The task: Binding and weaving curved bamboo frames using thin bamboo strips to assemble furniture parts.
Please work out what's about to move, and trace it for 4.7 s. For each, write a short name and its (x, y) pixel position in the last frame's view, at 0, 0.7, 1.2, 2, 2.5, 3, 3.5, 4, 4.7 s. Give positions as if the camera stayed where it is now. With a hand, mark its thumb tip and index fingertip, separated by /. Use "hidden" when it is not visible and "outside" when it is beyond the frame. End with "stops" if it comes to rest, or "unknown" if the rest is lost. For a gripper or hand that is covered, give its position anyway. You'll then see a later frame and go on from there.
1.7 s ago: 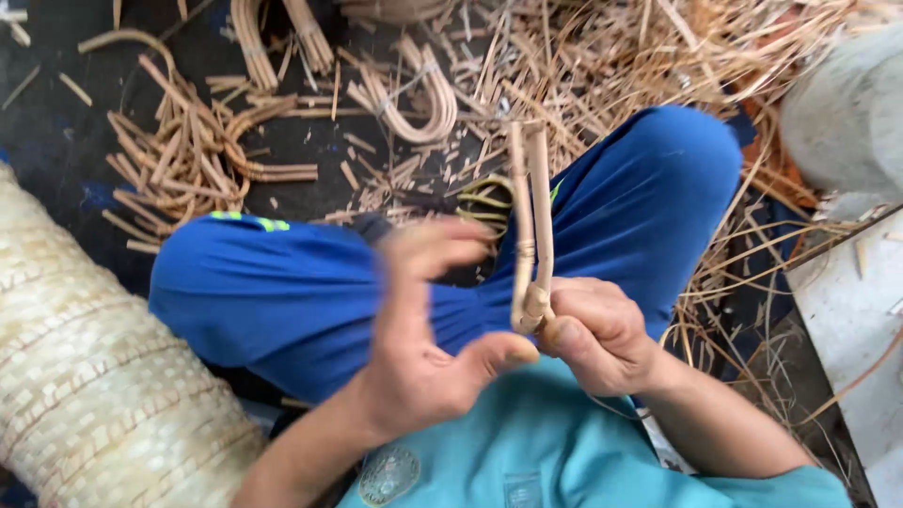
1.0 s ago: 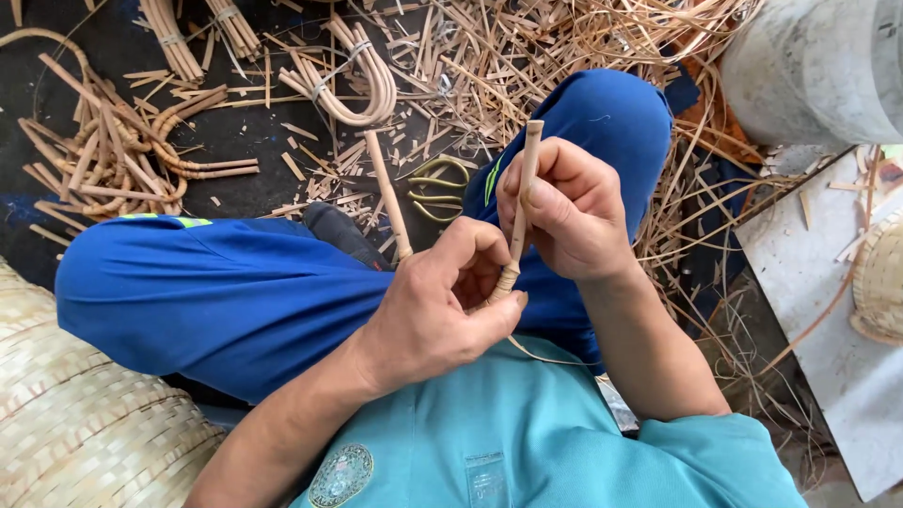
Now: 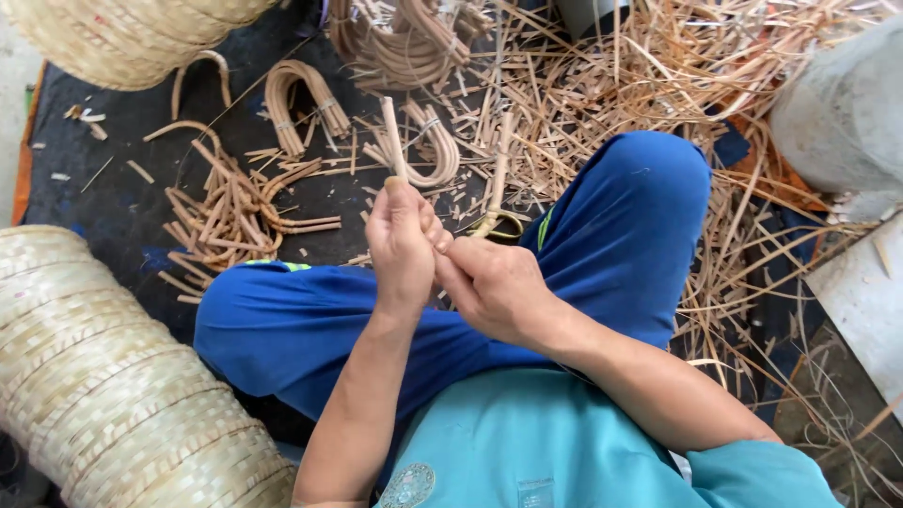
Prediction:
U-shaped bamboo frame with wrapped bend: (473, 237) (472, 313) (437, 334) (445, 328) (461, 306) (236, 196) (317, 160) (300, 126) (353, 110)
thin bamboo binding strip: (451, 257) (475, 351) (446, 369) (440, 337) (459, 328) (282, 116) (372, 74) (316, 33) (374, 87)
scissors with brass handles: (497, 226) (497, 226) (497, 226) (497, 226) (497, 226) (497, 226) (473, 227) (553, 122) (497, 148)
left hand: (395, 184)/(416, 205) (466, 274)/(449, 317) (429, 304)/(412, 337) (427, 350)/(428, 344) (444, 340)/(442, 334) (151, 223)/(167, 224) (278, 205)/(266, 192) (284, 198)/(253, 181) (365, 229)/(322, 222)
right hand: (438, 262)/(451, 267) (474, 364)/(513, 374) (456, 380)/(490, 379) (444, 360)/(474, 344) (465, 344)/(489, 322) (729, 192)/(737, 173) (514, 230)/(509, 219) (551, 183)/(540, 110) (481, 240)/(509, 133)

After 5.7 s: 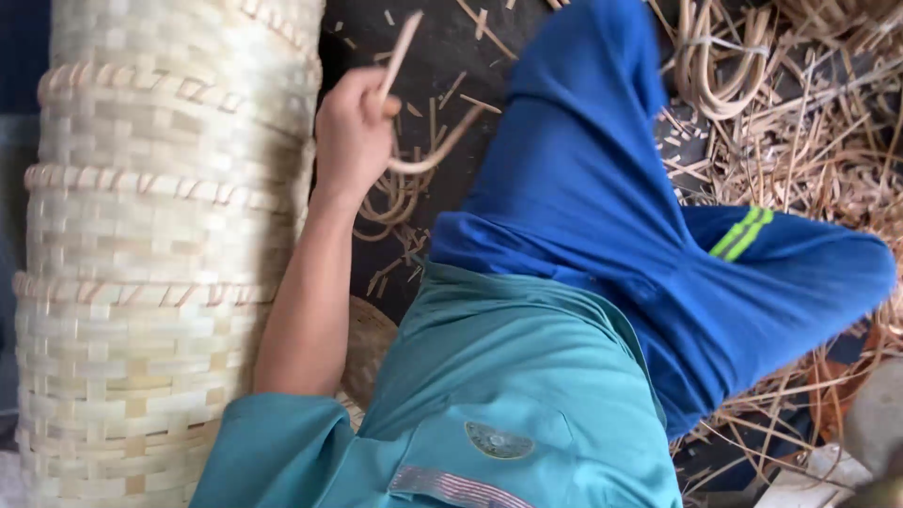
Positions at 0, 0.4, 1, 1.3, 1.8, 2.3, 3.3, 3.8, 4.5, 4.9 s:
U-shaped bamboo frame with wrapped bend: (409, 167) (376, 201) hidden hidden hidden hidden hidden hidden hidden hidden
scissors with brass handles: (862, 429) (793, 401) (801, 208) (814, 175) stops
long thin bamboo strip: hidden hidden hidden hidden hidden (722, 376) (778, 394) (638, 238) (710, 261) (680, 293)
left hand: (372, 95)/(383, 80) (401, 184)/(373, 178) (500, 169)/(472, 85) (522, 169)/(498, 90) (538, 179)/(511, 94) (528, 184)/(498, 97) unknown
right hand: (857, 409)/(875, 412) (754, 384)/(767, 406) (810, 236)/(802, 244) (778, 304)/(788, 301) (645, 350)/(659, 365) (719, 396)/(709, 391) outside (742, 453)/(742, 438) (688, 297)/(723, 272) (668, 320)/(667, 307)

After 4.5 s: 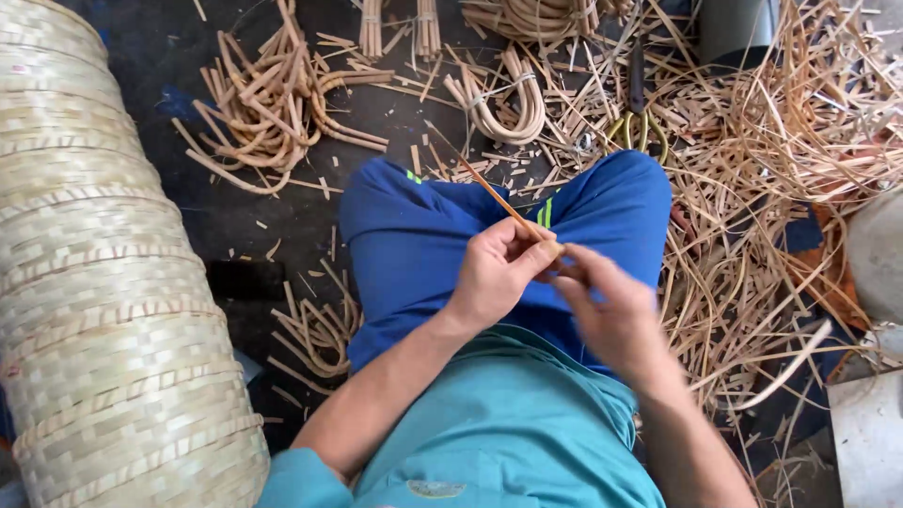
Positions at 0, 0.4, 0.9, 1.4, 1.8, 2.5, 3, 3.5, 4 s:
long thin bamboo strip: (550, 247) (564, 275) (613, 306) (601, 303) (819, 472) (811, 494) (789, 485) (650, 297) (790, 361)
tied bundle of U-shaped bamboo rods: (501, 102) (501, 102) (489, 97) (525, 150) (567, 196) (587, 212) (594, 207) (578, 216) (507, 122)
plain U-shaped bamboo rod: hidden hidden hidden hidden hidden hidden (620, 251) (626, 292) (723, 367)
left hand: (549, 245)/(551, 241) (550, 251)/(545, 253) (497, 142)/(497, 131) (512, 195)/(515, 182) (577, 243)/(568, 220) (593, 279)/(593, 255) (606, 261)/(603, 245) (593, 284)/(590, 265) (524, 181)/(512, 164)
right hand: (559, 280)/(566, 248) (569, 301)/(564, 292) (608, 310)/(602, 308) (573, 180)/(565, 165) (595, 226)/(603, 208) (619, 256)/(627, 251) (611, 257)/(618, 261) (632, 295)/(634, 294) (763, 362)/(753, 352)

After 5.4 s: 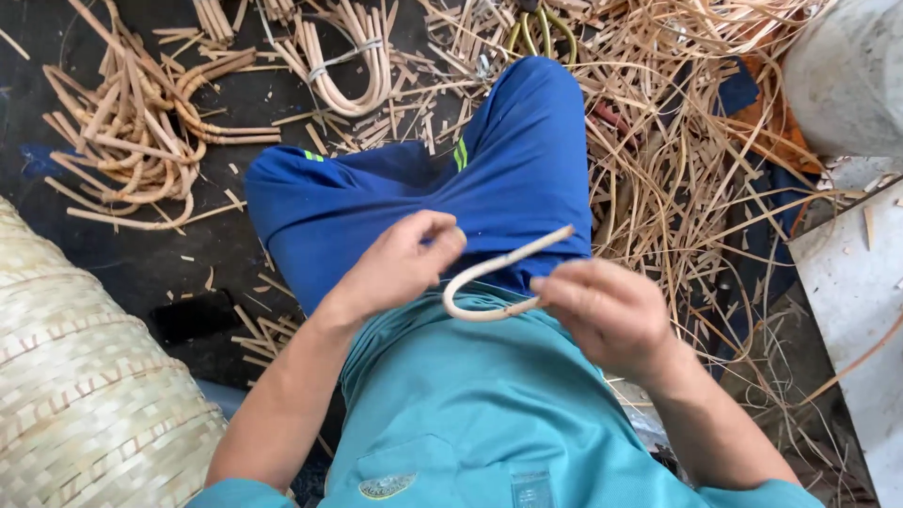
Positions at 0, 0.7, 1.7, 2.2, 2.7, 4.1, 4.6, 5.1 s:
long thin bamboo strip: (571, 296) (602, 249) (671, 254) (545, 208) (745, 129) (676, 262) (609, 208) (634, 299)
plain U-shaped bamboo rod: (459, 294) (424, 241) (470, 261) (124, 227) (541, 247) (446, 202) (337, 160) (428, 151)
left hand: (463, 245)/(461, 232) (439, 238)/(442, 222) (506, 287)/(503, 273) (58, 212)/(65, 238) (552, 269)/(559, 261) (486, 206)/(493, 199) (347, 118)/(349, 121) (467, 178)/(480, 181)
right hand: (549, 295)/(538, 277) (593, 271)/(595, 249) (564, 281)/(564, 269) (871, 257)/(869, 244) outside/(898, 194) (615, 246)/(598, 243) (848, 313)/(832, 308) (775, 258)/(776, 217)

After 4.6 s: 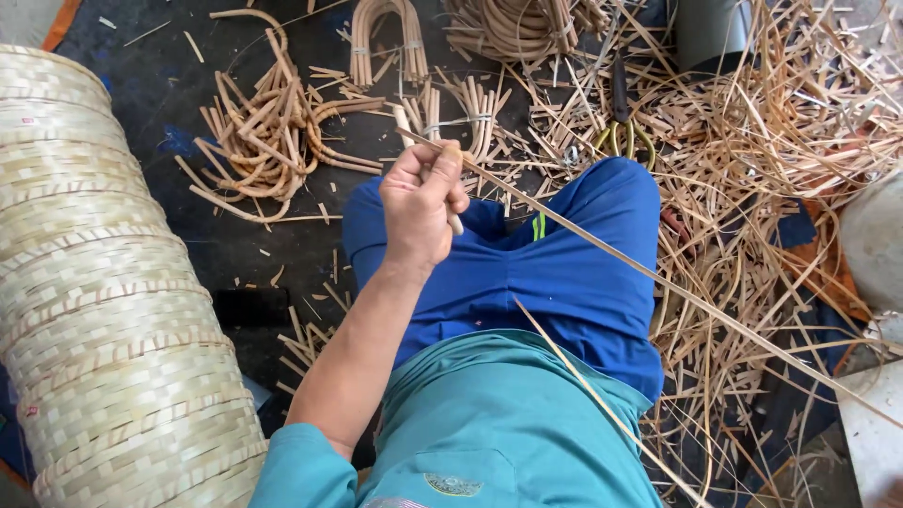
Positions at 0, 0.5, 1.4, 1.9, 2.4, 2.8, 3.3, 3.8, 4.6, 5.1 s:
long thin bamboo strip: (663, 282) (688, 361) (620, 348) (839, 415) (853, 386) (845, 385) (852, 363) (594, 321) (571, 283) (615, 379)
plain U-shaped bamboo rod: (435, 183) (517, 192) (574, 316) (580, 324) (582, 321) (579, 322) (585, 296) (561, 246) (570, 244) (564, 239)
left hand: (454, 151)/(454, 155) (546, 222)/(555, 227) (583, 328)/(583, 307) (584, 348)/(603, 313) (587, 339)/(598, 319) (583, 341)/(593, 321) (585, 308)/(586, 291) (563, 247)/(555, 236) (565, 246)/(564, 242) (562, 240)/(561, 235)
right hand: (900, 449)/(883, 439) (834, 348)/(839, 310) (632, 363)/(634, 355) (651, 374)/(649, 349) (645, 363)/(638, 333) (645, 367)/(635, 334) (669, 344)/(660, 320) (612, 364)/(612, 351) (576, 291)/(566, 302) (593, 297)/(591, 266)

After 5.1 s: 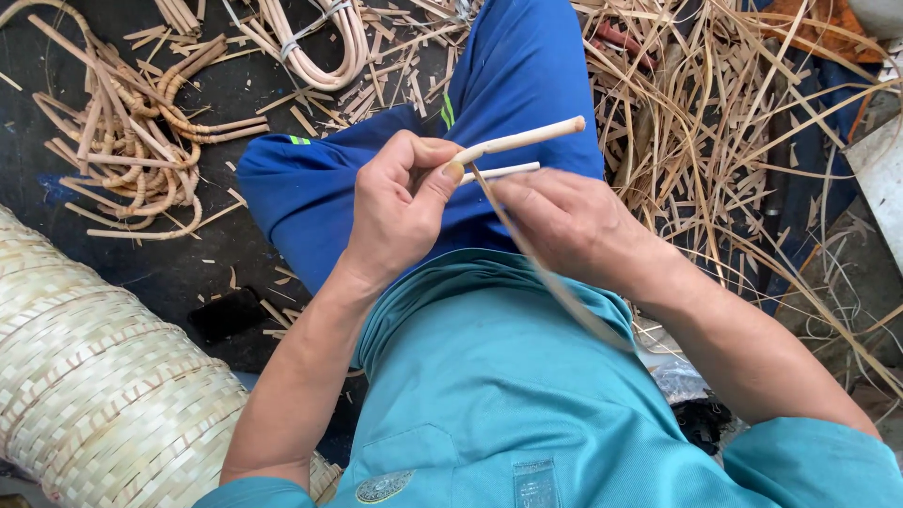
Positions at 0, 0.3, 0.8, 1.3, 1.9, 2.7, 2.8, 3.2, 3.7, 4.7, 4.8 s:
long thin bamboo strip: (564, 296) (576, 327) (693, 96) (601, 67) (543, 94) (545, 392) (550, 370) (623, 126) (577, 122) (535, 327) (556, 303)
plain U-shaped bamboo rod: (460, 159) (463, 163) (494, 193) (509, 199) (491, 148) (493, 170) (491, 180) (494, 211) (505, 225) (482, 193) (480, 200)
left hand: (457, 162)/(455, 157) (462, 166)/(456, 161) (494, 205)/(489, 194) (498, 196)/(497, 189) (481, 154)/(479, 146) (485, 174)/(486, 167) (496, 194)/(497, 187) (505, 230)/(494, 221) (498, 241)/(524, 215) (493, 221)/(501, 213) (495, 229)/(495, 223)
right hand: (513, 215)/(492, 184) (497, 218)/(485, 192) (490, 159)/(505, 169) (486, 186)/(497, 206) (520, 178)/(523, 170) (513, 226)/(506, 205) (521, 209)/(519, 197) (505, 197)/(513, 208) (497, 217)/(501, 233) (506, 236)/(510, 220) (503, 231)/(508, 210)

